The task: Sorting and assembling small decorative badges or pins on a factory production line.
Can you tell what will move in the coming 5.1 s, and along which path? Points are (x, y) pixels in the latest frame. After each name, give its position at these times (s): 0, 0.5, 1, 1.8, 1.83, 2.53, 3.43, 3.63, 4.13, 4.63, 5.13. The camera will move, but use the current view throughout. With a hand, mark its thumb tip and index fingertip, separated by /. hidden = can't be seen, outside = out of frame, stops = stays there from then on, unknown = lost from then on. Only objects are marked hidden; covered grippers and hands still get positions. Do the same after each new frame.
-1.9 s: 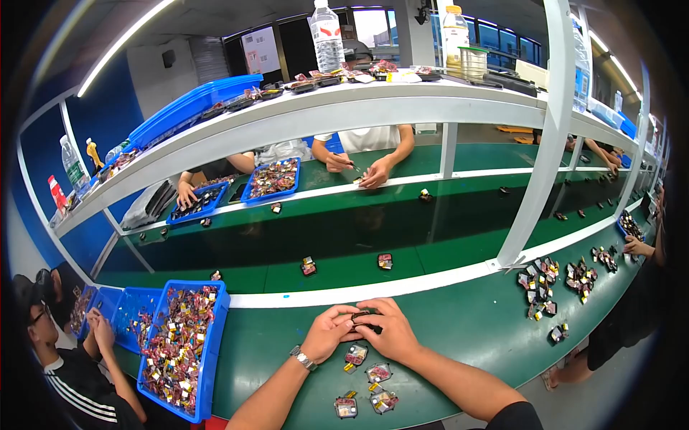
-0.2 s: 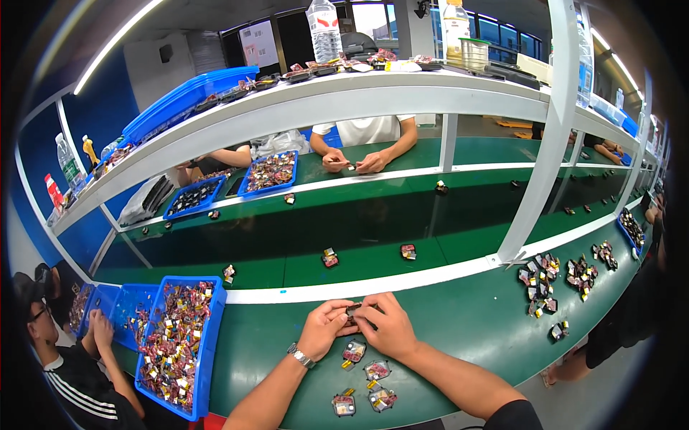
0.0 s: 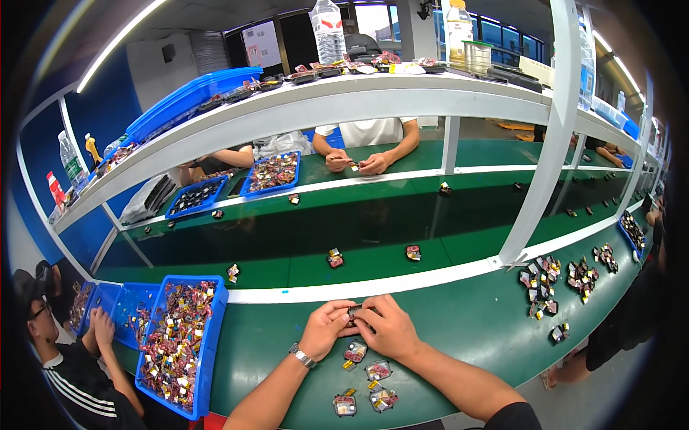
small black electronic module with wires: (354, 313) (354, 318) (355, 321) (439, 283) (442, 282) (493, 252) stops
small black electronic module with wires: (412, 253) (412, 253) (412, 253) (412, 253) (412, 253) (435, 243) (440, 268) stops
small black electronic module with wires: (335, 258) (335, 258) (335, 258) (335, 258) (335, 258) (335, 258) (335, 258) (358, 273) (285, 393) (323, 351) (331, 342)
right hand: (362, 321)/(360, 314) (361, 319)/(361, 315) (356, 322)/(358, 313) (462, 239)/(470, 232) (456, 239)/(466, 230) (430, 249)/(440, 228) (395, 260)/(415, 241) (388, 257)/(406, 239) (366, 333)/(354, 305) (360, 320)/(359, 316) (363, 322)/(360, 317)

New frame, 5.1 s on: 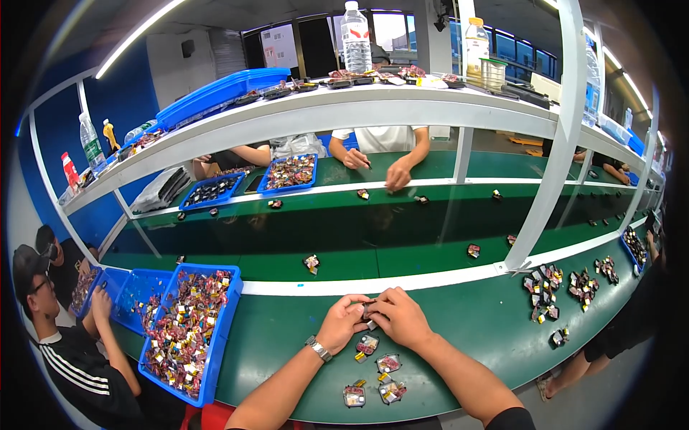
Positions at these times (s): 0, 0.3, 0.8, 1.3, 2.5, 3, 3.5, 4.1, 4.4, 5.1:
small black electronic module with wires: (368, 313) (370, 315) (381, 311) (387, 311) (378, 307) (373, 308) (375, 314) (378, 313) (406, 279) (445, 247)
small black electronic module with wires: (311, 262) (311, 262) (311, 262) (311, 262) (311, 262) (311, 262) (311, 262) (311, 262) (311, 262) (381, 257)
left hand: (363, 309)/(367, 300) (365, 314)/(371, 300) (363, 314)/(368, 304) (360, 311)/(366, 303) (359, 309)/(364, 298) (360, 310)/(365, 299) (362, 309)/(365, 302) (364, 317)/(367, 302) (353, 305)/(353, 292) (351, 297)/(355, 293)
right hand: (375, 318)/(373, 312) (376, 315)/(376, 309) (373, 321)/(372, 316) (371, 319)/(369, 312) (374, 314)/(372, 307) (372, 314)/(372, 306) (371, 313)/(372, 305) (374, 311)/(375, 304) (411, 274)/(412, 272) (380, 265)/(397, 245)

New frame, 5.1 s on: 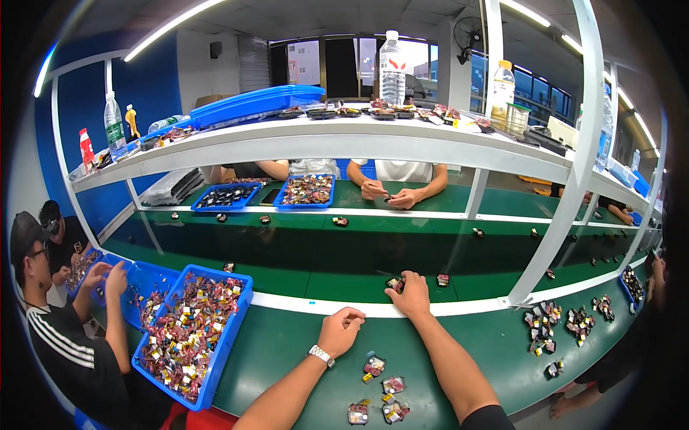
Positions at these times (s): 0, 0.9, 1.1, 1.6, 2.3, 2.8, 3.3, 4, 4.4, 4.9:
small black electronic module with wires: (395, 284) (413, 338) (415, 334) (409, 333) (417, 337) (419, 334) (419, 334) (423, 328) (425, 330) (419, 325)
left hand: (359, 320)/(364, 316) (373, 334)/(382, 322) (375, 337)/(384, 323) (374, 339)/(383, 322) (377, 341)/(383, 328) (374, 337)/(383, 329) (375, 338)/(382, 329) (373, 337)/(378, 328) stops
right hand: (389, 292)/(406, 274) (388, 343)/(388, 334) (390, 341)/(389, 336) (387, 345)/(387, 338) (386, 348)/(385, 343) (383, 346)/(382, 341) (383, 344)/(379, 336) stops

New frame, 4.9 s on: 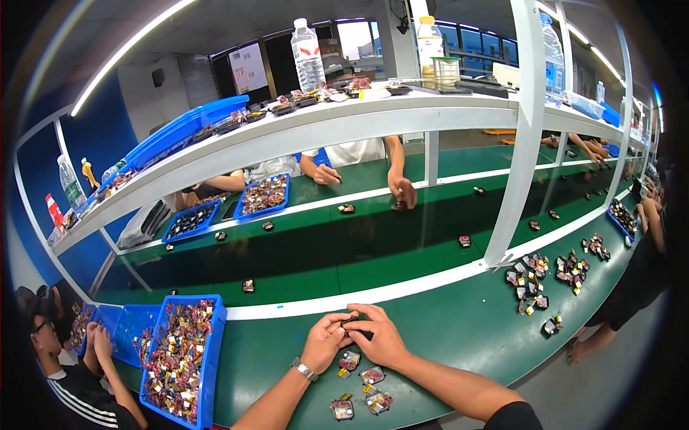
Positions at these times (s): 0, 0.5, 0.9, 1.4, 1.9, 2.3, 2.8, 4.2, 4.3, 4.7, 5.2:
small black electronic module with wires: (348, 322) (349, 327) (347, 329) (346, 331) (350, 332) (345, 335) (376, 269) (434, 261) stops
small black electronic module with wires: (249, 286) (249, 286) (249, 286) (249, 286) (249, 286) (249, 286) (249, 286) (356, 333) (361, 335) (367, 336) (352, 320)
left hand: (344, 328)/(348, 317) (346, 327)/(350, 315) (347, 328)/(352, 317) (348, 328)/(352, 318) (348, 326)/(352, 318) (349, 326)/(351, 319) (328, 316)/(331, 313) (314, 313)/(319, 315) (316, 313)/(323, 317) (317, 317)/(326, 314) (320, 325)/(320, 308)
right hand: (353, 334)/(347, 326) (359, 329)/(356, 324) (357, 331)/(356, 326) (358, 332)/(357, 327) (357, 329)/(356, 322) (355, 325)/(357, 319) (393, 259)/(395, 253) (339, 334)/(337, 316) (342, 333)/(340, 320) (338, 336)/(341, 330) (333, 331)/(334, 327)

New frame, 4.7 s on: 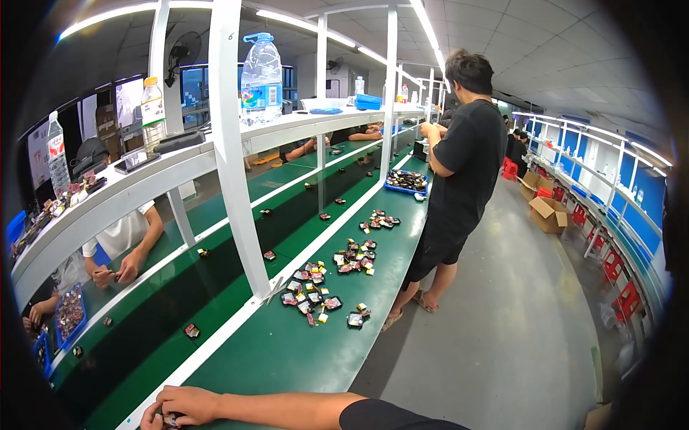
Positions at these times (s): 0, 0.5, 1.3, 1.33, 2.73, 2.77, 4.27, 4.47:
small black electronic module with wires: (170, 418) (152, 410) (145, 418) (146, 418) (157, 417) (158, 418) (151, 414) (151, 412)
left hand: (157, 415)/(163, 409) (164, 420)/(155, 406) (180, 416)/(173, 401) (180, 416)/(173, 401) (175, 414)/(174, 413) stops

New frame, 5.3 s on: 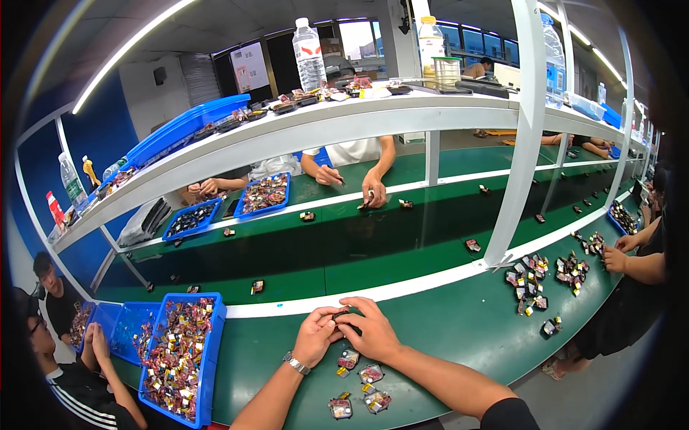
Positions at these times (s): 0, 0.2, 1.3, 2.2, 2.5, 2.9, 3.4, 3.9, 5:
small black electronic module with wires: (339, 318) (341, 320) (340, 329) (393, 262) (406, 270) stops
small black electronic module with wires: (257, 287) (257, 287) (257, 287) (289, 286) (316, 304) (328, 304) (367, 303) (314, 321) (333, 318)
left hand: (333, 321)/(336, 311) (334, 322)/(338, 311) (338, 322)/(339, 316) (275, 286)/(264, 283) (290, 299)/(279, 290) (328, 331)/(327, 316) (336, 326)/(343, 311) (333, 321)/(345, 311) (342, 333)/(348, 318)
right hand: (344, 328)/(340, 318) (347, 326)/(345, 320) (345, 323)/(344, 315) (372, 264)/(376, 256) (354, 294)/(355, 283) (334, 335)/(334, 320) (350, 327)/(345, 309) (351, 330)/(353, 323) (350, 336)/(349, 330)

